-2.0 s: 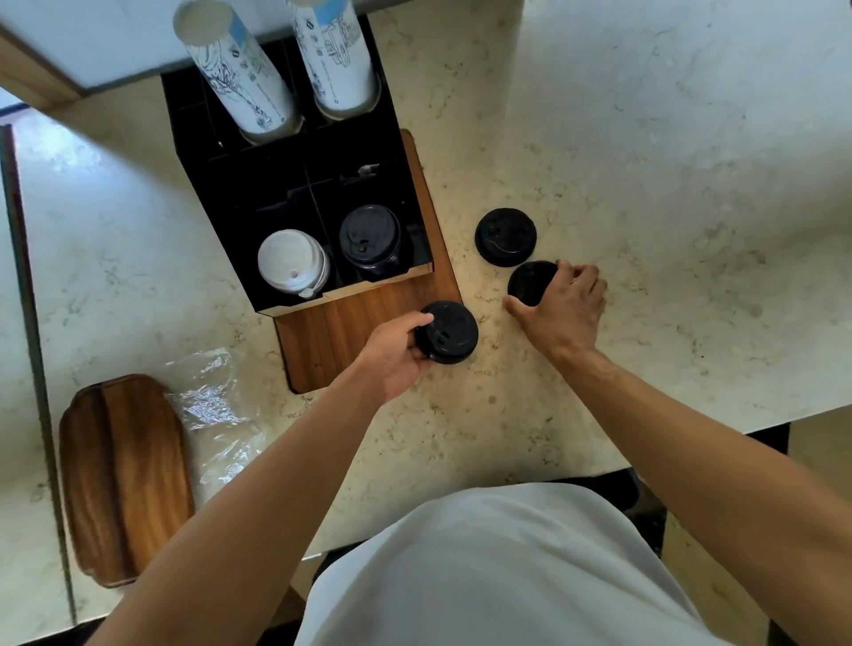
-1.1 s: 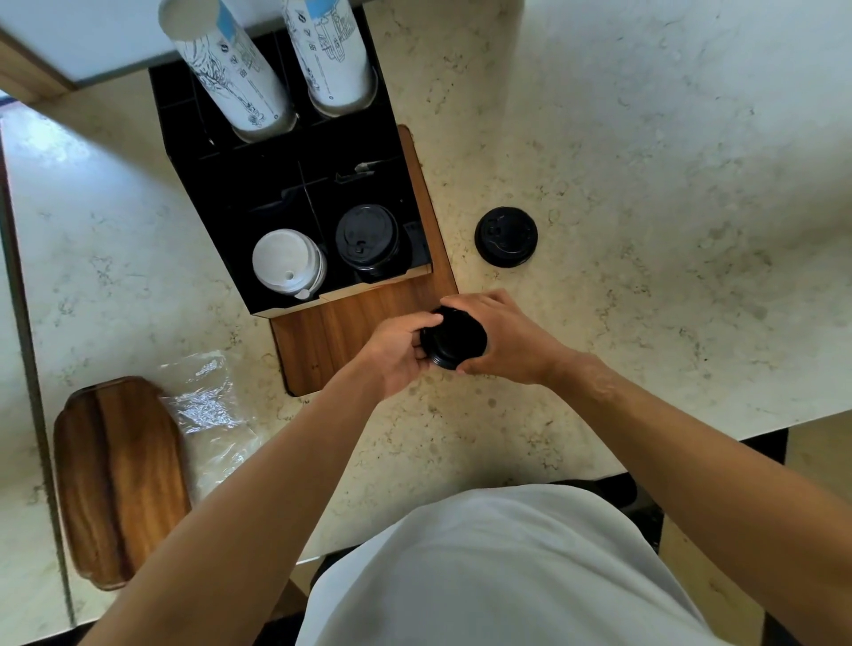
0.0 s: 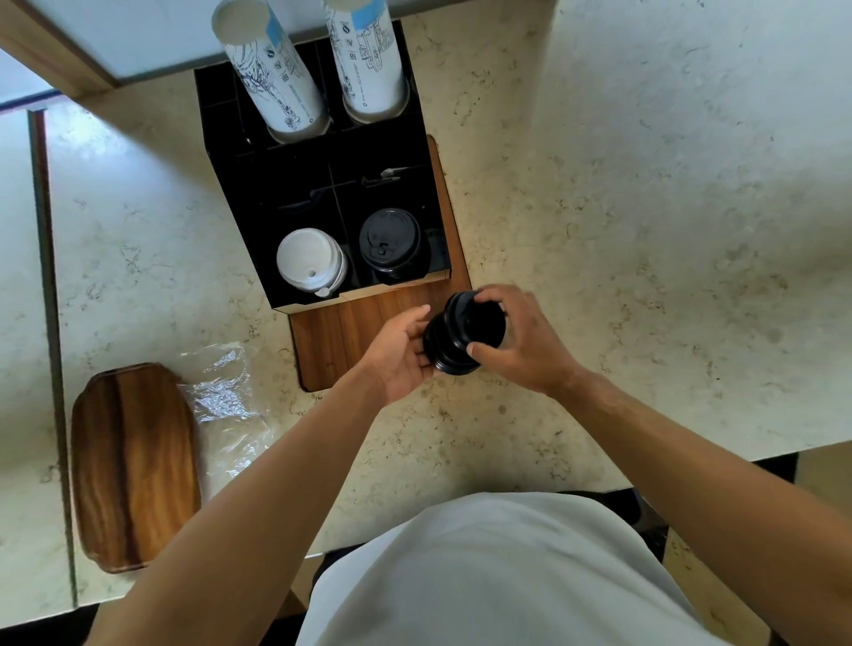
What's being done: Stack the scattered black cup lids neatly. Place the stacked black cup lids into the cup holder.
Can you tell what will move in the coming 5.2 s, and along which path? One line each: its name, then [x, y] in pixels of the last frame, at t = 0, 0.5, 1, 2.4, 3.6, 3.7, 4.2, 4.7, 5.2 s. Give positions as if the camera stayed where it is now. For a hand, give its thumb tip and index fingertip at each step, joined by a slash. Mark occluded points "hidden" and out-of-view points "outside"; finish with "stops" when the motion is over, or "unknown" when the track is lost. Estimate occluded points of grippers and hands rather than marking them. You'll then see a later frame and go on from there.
black cup lid: [475, 321] [444, 354] [405, 356] [382, 223] [381, 236] [383, 236] [390, 236] stops
left hand: [434, 311]/[449, 328] [432, 348]/[438, 344] [390, 359]/[395, 354] [358, 231]/[354, 240] [360, 240]/[345, 234] [362, 239]/[349, 237] [364, 241]/[362, 242] [367, 239]/[359, 233] [363, 239]/[352, 228]
right hand: [473, 348]/[477, 302] [446, 390]/[444, 310] [410, 389]/[424, 321] [394, 212]/[412, 203] [387, 222]/[412, 215] [391, 223]/[414, 221] [401, 229]/[428, 241] [406, 230]/[426, 229] [406, 230]/[422, 242]

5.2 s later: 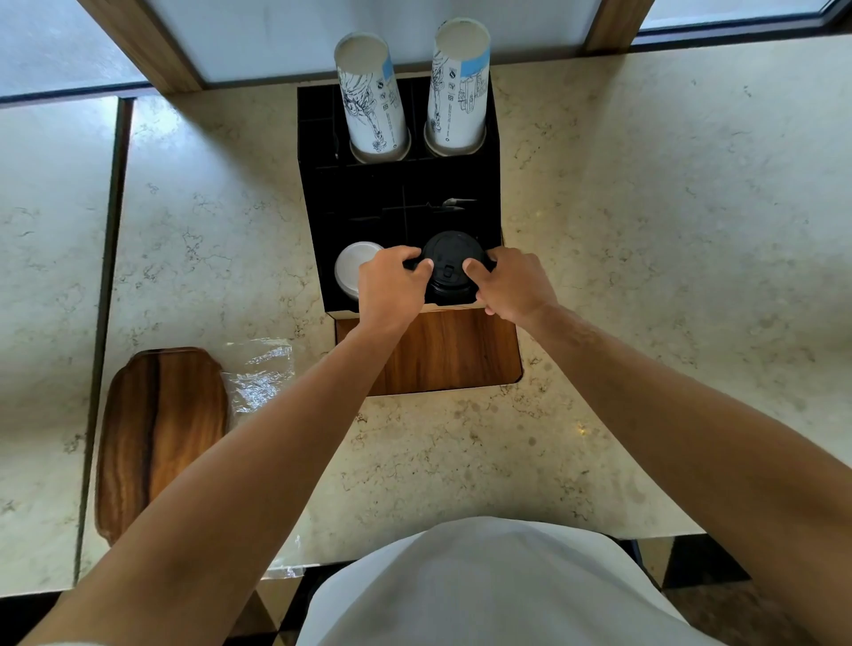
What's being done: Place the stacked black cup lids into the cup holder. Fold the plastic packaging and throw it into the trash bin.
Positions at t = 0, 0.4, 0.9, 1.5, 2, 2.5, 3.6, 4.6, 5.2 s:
clear plastic packaging: [258, 394] [258, 394] [258, 394] [258, 394] [258, 394] [282, 431] [346, 409] [380, 372] [382, 394]
left hand: [426, 258]/[415, 247] [421, 257]/[410, 249] [408, 281]/[398, 266] [359, 355]/[359, 342] [291, 432]/[271, 406] [226, 470]/[224, 467] [289, 434]/[294, 432] [297, 484]/[333, 441] [333, 446]/[347, 430]
right hand: [469, 257]/[479, 269] [472, 252]/[484, 262] [479, 277]/[495, 252] [433, 344]/[452, 307] [360, 419]/[369, 389] [317, 462]/[323, 472] [346, 432]/[344, 411] [375, 437]/[381, 440] [379, 441]/[378, 436]

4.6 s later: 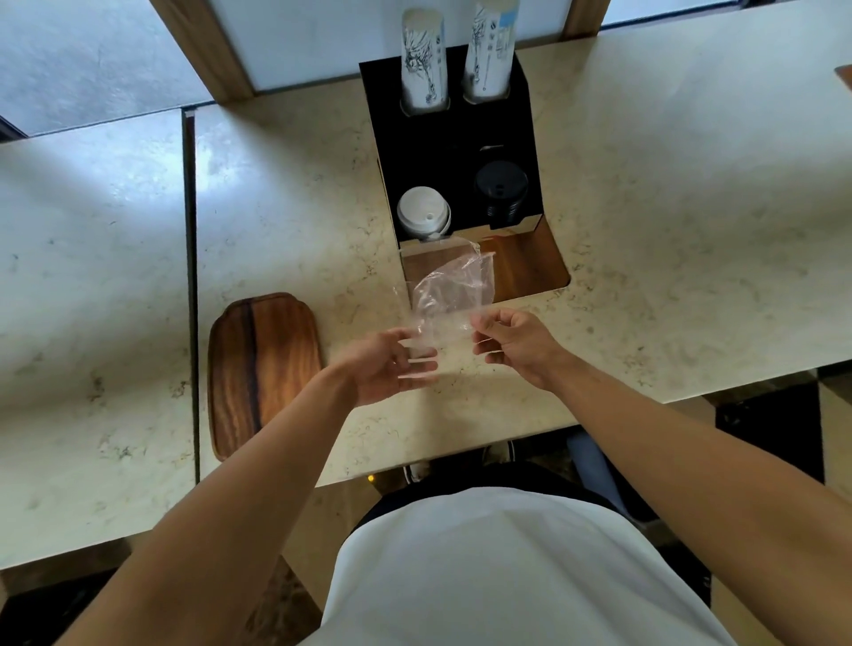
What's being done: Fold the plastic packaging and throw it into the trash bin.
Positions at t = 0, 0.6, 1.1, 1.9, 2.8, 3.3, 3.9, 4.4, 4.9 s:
clear plastic packaging: [447, 296] [451, 315] [452, 310] [452, 341] [461, 341] [458, 335] [489, 345] [502, 366] [618, 406]
left hand: [406, 371]/[426, 341] [433, 333]/[439, 325] [420, 332]/[433, 314] [444, 332]/[445, 335] [447, 320]/[451, 330] [445, 346]/[448, 333] [475, 340]/[479, 342] [495, 377]/[481, 353] [637, 418]/[626, 404]
right hand: [470, 319]/[471, 327] [474, 320]/[467, 327] [482, 321]/[468, 300] [475, 328]/[468, 319] [476, 331]/[471, 310] [468, 336]/[460, 327] [507, 335]/[487, 329] [515, 370]/[512, 358] [666, 428]/[663, 410]

